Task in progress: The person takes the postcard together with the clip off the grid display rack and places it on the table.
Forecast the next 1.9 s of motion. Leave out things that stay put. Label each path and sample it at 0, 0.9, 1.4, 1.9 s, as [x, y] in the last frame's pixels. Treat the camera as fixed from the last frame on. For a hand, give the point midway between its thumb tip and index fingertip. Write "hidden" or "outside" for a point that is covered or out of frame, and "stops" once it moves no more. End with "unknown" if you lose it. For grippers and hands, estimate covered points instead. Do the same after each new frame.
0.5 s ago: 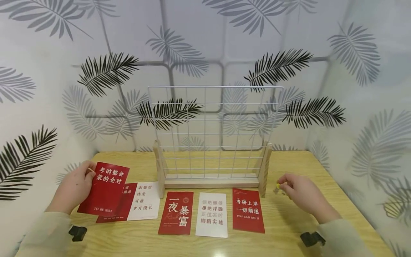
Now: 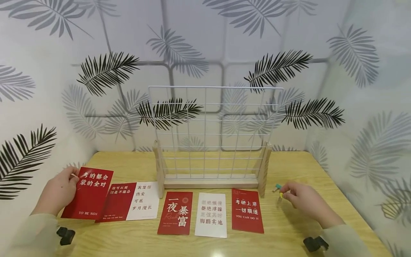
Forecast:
red postcard with white text: [88, 193] [84, 201] hidden hidden
small yellow binder clip: [281, 196] [279, 205] [278, 209] [277, 210]
left hand: [90, 172] [86, 180] unknown
right hand: [277, 190] [274, 196] [273, 199] [271, 199]

